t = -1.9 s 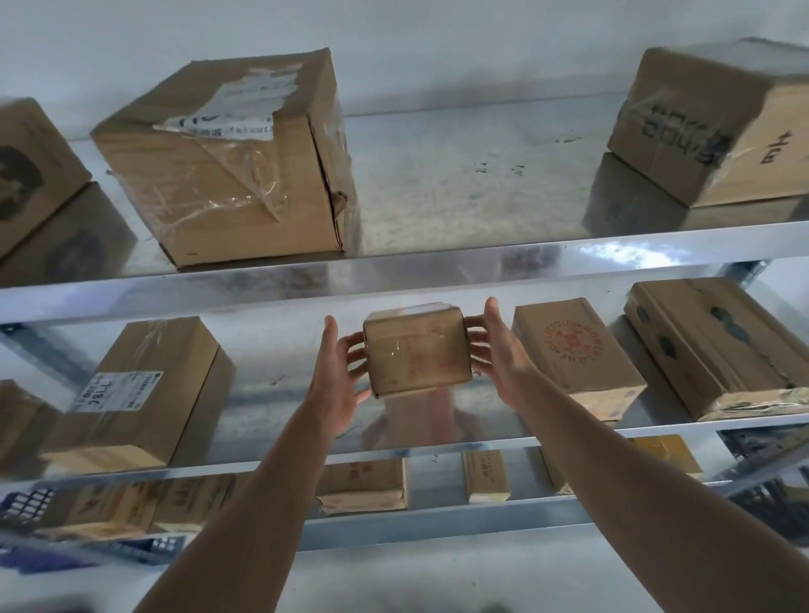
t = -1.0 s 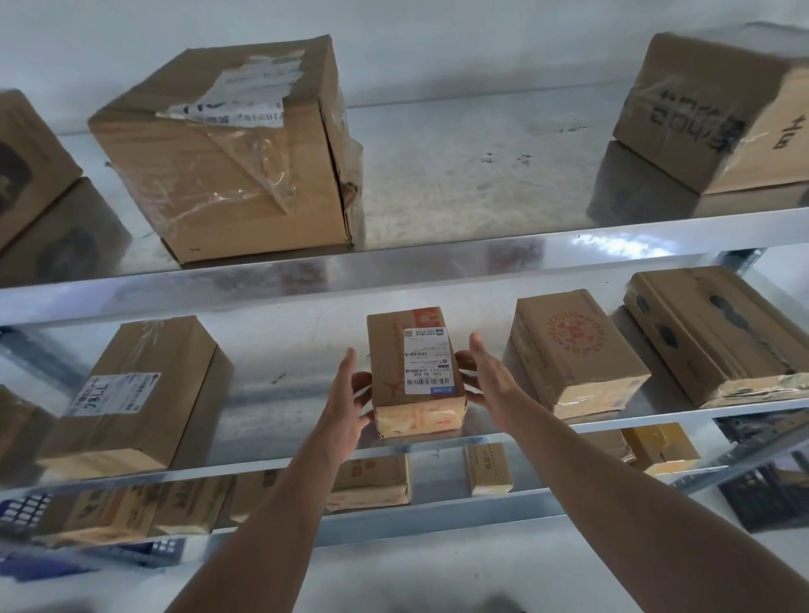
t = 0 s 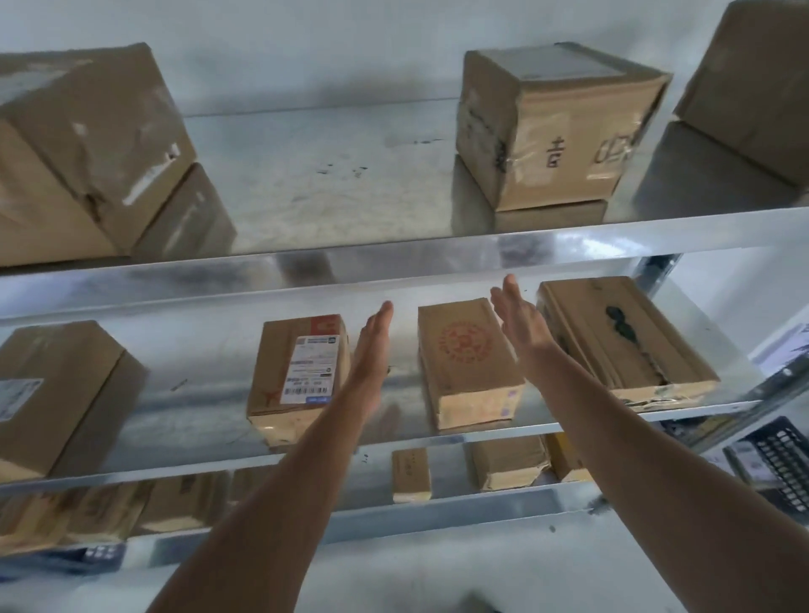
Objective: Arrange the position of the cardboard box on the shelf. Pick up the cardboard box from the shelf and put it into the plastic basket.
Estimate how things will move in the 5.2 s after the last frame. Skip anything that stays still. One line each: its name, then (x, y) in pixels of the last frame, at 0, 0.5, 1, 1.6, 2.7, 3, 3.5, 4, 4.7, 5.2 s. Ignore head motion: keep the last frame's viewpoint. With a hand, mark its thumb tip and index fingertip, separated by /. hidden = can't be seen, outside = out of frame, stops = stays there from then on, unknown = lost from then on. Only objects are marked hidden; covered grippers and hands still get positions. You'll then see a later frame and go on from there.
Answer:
cardboard box with round red stamp and handwritten label: (469, 360) (473, 354) (469, 333) (476, 331) (530, 343) (609, 405) outside outside outside outside
left hand: (394, 300)/(390, 304) (433, 316)/(454, 341) (406, 307)/(429, 324) (411, 302)/(432, 322) (480, 338)/(479, 336) (563, 399)/(554, 388) outside outside outside outside
right hand: (508, 274)/(489, 291) (517, 307)/(488, 339) (540, 292)/(502, 312) (550, 285)/(505, 308) (650, 322)/(574, 335) (761, 402)/(661, 399) outside outside outside outside

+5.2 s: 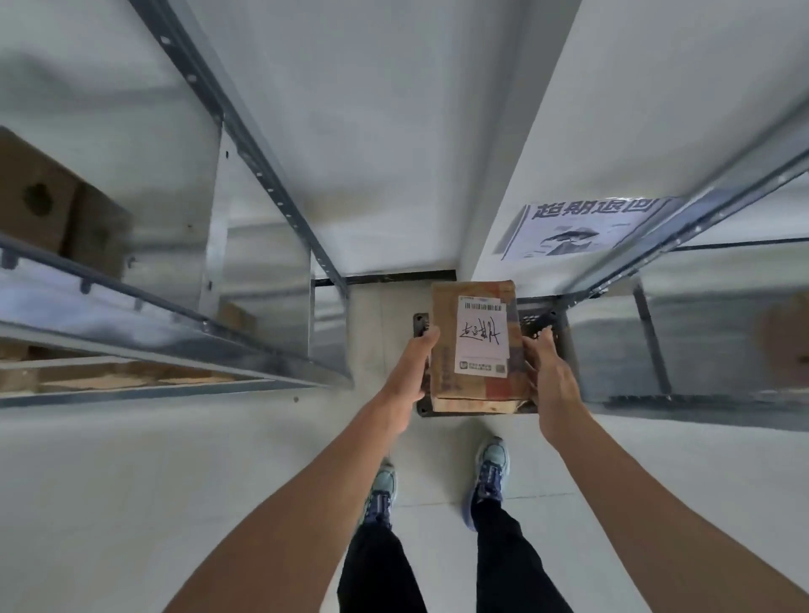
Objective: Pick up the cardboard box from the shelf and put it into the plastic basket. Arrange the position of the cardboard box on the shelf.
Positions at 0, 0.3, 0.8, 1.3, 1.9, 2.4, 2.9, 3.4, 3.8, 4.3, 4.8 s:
cardboard box with round red stamp and handwritten label: (477, 345) (472, 348) (451, 356) (443, 358) (443, 357) (445, 359) (445, 359) (445, 359) (445, 359) hidden hidden
left hand: (439, 325)/(453, 340) (447, 333)/(458, 341) (435, 344)/(440, 355) (439, 357)/(438, 361) (447, 353)/(442, 356) (423, 314)/(433, 317) (325, 252)/(329, 250) outside outside outside outside
right hand: (545, 332)/(503, 345) (523, 331)/(496, 343) (480, 344)/(464, 355) (472, 348)/(457, 356) (469, 347)/(455, 359) (476, 295)/(472, 302) (457, 171)/(440, 180) (137, 345)/(166, 266) unknown

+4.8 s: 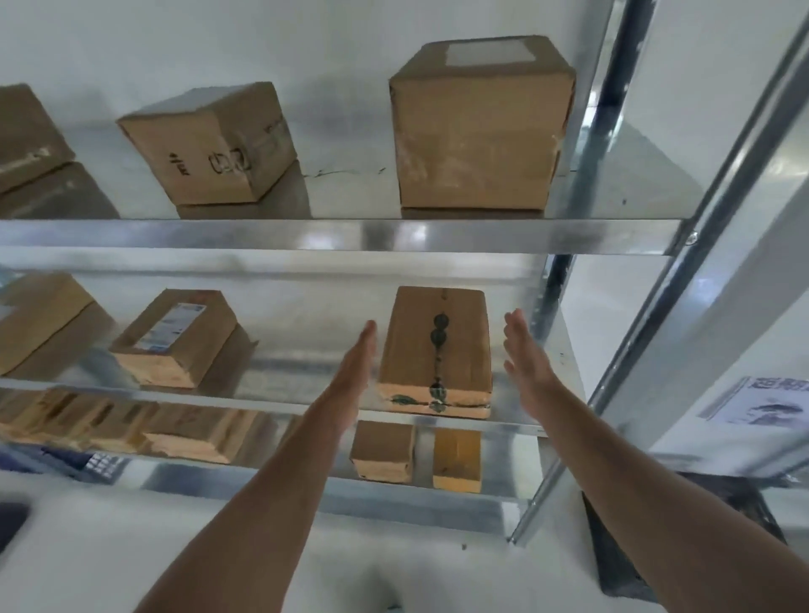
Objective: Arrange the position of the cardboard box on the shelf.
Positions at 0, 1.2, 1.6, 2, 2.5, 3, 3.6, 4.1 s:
cardboard box with green-printed tape: (437, 350) (434, 314) (432, 309) (439, 327) (439, 331) (442, 345) stops
left hand: (375, 322)/(377, 333) (360, 276)/(386, 303) (347, 281)/(383, 305) (353, 284)/(395, 314) (377, 282)/(395, 307) (396, 302)/(415, 323) (297, 287)/(318, 295) (24, 388)/(95, 381)
right hand: (515, 309)/(507, 312) (525, 284)/(495, 304) (530, 288)/(492, 307) (531, 287)/(485, 306) (516, 293)/(489, 317) (508, 319)/(487, 339) (424, 270)/(418, 271) (186, 329)/(199, 322)

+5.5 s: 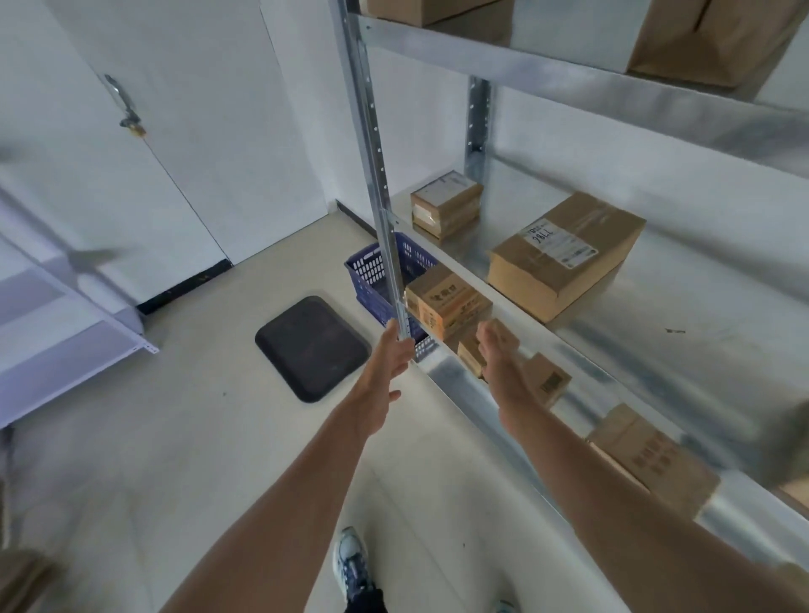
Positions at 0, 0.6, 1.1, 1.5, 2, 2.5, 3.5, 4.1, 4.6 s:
left hand: (395, 318)/(415, 341) (366, 250)/(379, 277) (398, 254)/(400, 270) (418, 255)/(420, 263) (433, 256)/(432, 274) (431, 247)/(438, 254) (418, 250)/(434, 272) (420, 260)/(433, 277) (422, 261)/(430, 273)
right hand: (484, 319)/(466, 327) (423, 271)/(407, 274) (438, 279)/(437, 291) (453, 282)/(448, 289) (468, 284)/(454, 290) (482, 281)/(475, 283) (487, 304)/(464, 300) (482, 305)/(470, 305) (477, 303)/(469, 307)

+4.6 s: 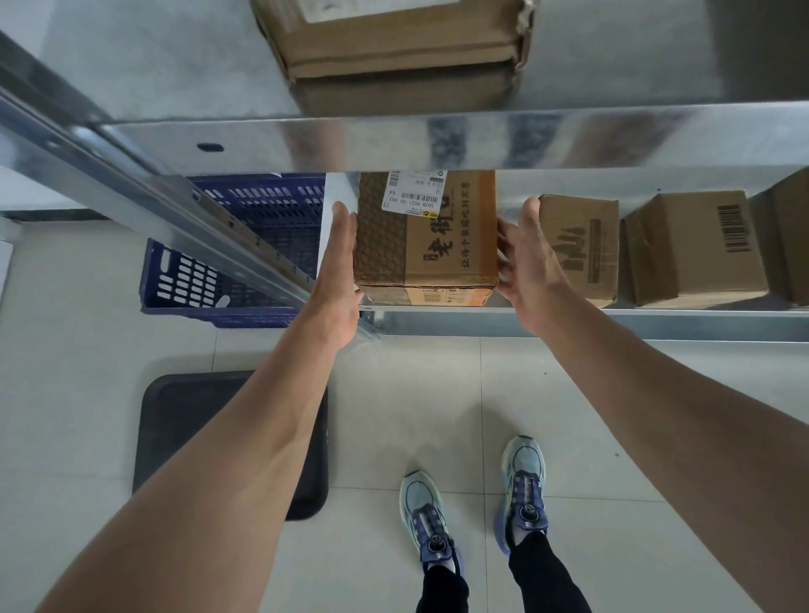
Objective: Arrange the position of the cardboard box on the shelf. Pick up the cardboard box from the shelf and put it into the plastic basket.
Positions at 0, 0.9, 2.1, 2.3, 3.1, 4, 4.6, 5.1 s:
small cardboard box with pale pink handwritten label: (580, 246) (580, 246) (618, 255) (616, 245) outside hidden hidden hidden
left hand: (339, 207)/(356, 214) (614, 211)/(566, 207) (567, 206)/(575, 226) (559, 217)/(596, 240) outside unknown
right hand: (533, 200)/(486, 217) (694, 188)/(637, 211) (713, 213)/(631, 234) (715, 216)/(630, 247) outside unknown

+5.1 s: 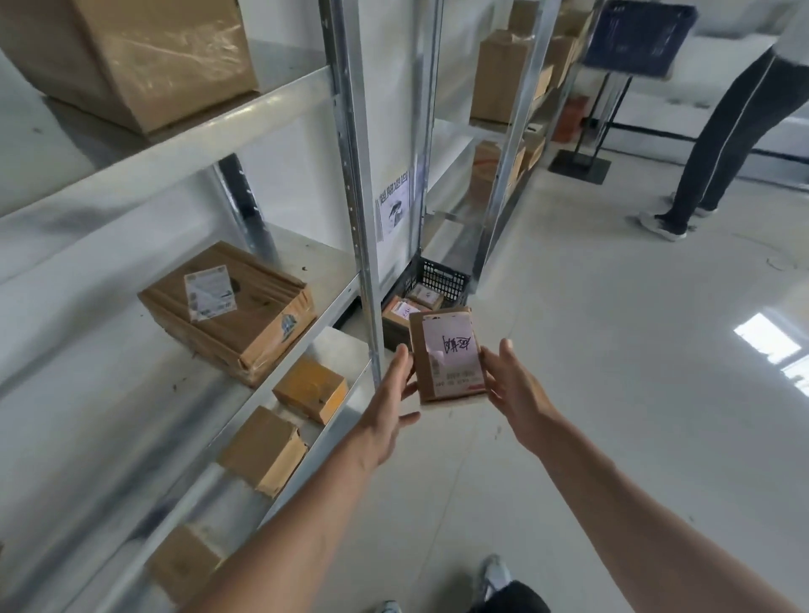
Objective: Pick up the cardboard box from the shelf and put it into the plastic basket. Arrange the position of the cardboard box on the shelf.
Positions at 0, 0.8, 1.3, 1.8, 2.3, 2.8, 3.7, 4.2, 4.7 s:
small cardboard box with pale pink handwritten label: (447, 356) (493, 239) (460, 218) (439, 237) (427, 272) (415, 287) (416, 291) (416, 291) hidden
left hand: (408, 345)/(427, 349) (478, 223)/(480, 237) (445, 209)/(450, 219) (429, 229)/(438, 230) (418, 264)/(426, 273) (412, 280)/(417, 287) (395, 251)/(398, 262) (392, 194)/(383, 214) (466, 255)/(447, 275)
right hand: (503, 342)/(470, 350) (523, 221)/(500, 239) (479, 201)/(469, 212) (448, 222)/(443, 237) (433, 261)/(432, 270) (421, 276)/(420, 285) (401, 235)/(398, 247) (395, 184)/(384, 197) (450, 216)/(426, 235)

